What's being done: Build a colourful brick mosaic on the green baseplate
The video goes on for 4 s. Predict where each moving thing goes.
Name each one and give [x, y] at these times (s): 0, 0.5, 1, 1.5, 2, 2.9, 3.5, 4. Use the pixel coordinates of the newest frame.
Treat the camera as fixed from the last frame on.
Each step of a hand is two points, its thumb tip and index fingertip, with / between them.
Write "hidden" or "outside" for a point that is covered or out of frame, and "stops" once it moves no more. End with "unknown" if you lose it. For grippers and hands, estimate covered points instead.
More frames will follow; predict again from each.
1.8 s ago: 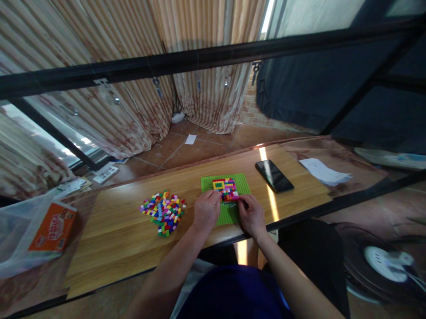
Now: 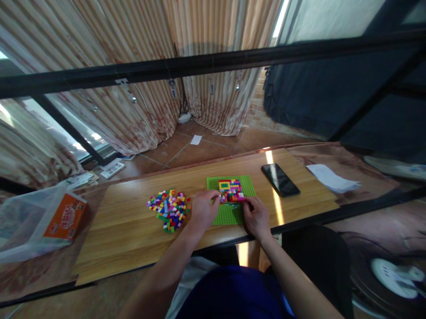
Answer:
left hand: [220, 198]/[222, 198] [223, 197]/[225, 196] [224, 197]/[225, 200] [226, 201]/[225, 204] [191, 205]/[196, 199] [191, 208]/[192, 209] [190, 205]/[194, 204] [193, 203]/[196, 201]

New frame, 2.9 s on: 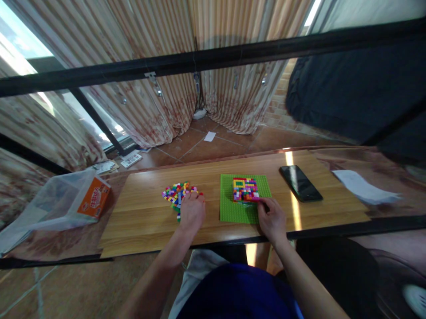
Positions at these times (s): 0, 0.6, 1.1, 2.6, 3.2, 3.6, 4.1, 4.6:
left hand: [203, 202]/[204, 203] [202, 199]/[207, 198] [206, 197]/[208, 195] [233, 194]/[236, 183] [232, 193]/[234, 183] [235, 188]/[233, 185] [235, 190]/[233, 186] [209, 199]/[209, 196]

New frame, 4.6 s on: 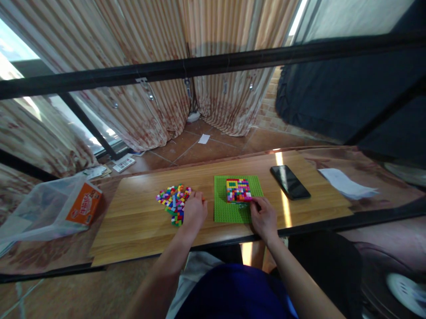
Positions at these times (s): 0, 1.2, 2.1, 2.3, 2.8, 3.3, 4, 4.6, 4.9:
small red brick: [196, 194] [196, 194] [196, 194] [196, 194] [196, 194] [196, 194] [198, 193] [235, 197] hidden
left hand: [203, 201]/[203, 198] [236, 198]/[239, 198] [239, 199]/[241, 199] [238, 201]/[242, 197] [239, 203]/[242, 198] [225, 205]/[229, 196] [199, 195]/[202, 196] [236, 200]/[238, 200] [239, 198]/[241, 199]

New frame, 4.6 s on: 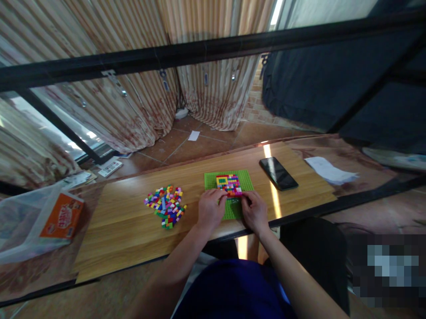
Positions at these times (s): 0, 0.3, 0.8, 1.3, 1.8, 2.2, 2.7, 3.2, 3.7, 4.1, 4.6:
left hand: [226, 196]/[229, 196] [229, 195]/[232, 195] [230, 196]/[232, 198] [229, 197]/[232, 199] [224, 205]/[230, 198] [188, 209]/[189, 204] [193, 203]/[196, 204] [225, 194]/[227, 196] stops

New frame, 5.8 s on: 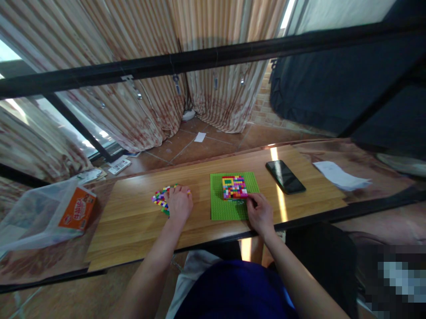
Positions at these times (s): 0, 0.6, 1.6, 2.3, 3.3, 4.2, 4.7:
left hand: [189, 194]/[189, 191] [204, 201]/[205, 196] [199, 193]/[202, 195] [192, 196]/[196, 193] [223, 196]/[227, 197] [232, 196]/[232, 194] [231, 197]/[232, 198]

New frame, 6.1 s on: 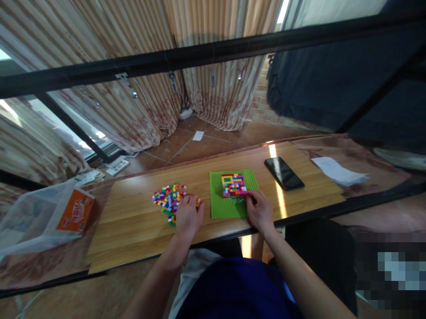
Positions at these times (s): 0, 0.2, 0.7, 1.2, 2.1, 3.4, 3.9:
yellow-orange brick: [199, 201] [200, 201] [202, 199] [204, 196] [228, 190] [226, 188] [227, 186]
left hand: [201, 203]/[199, 199] [199, 202]/[200, 202] [199, 202]/[202, 203] [203, 198]/[206, 198] [227, 194]/[228, 193] [225, 191]/[222, 186] [228, 191]/[225, 186]

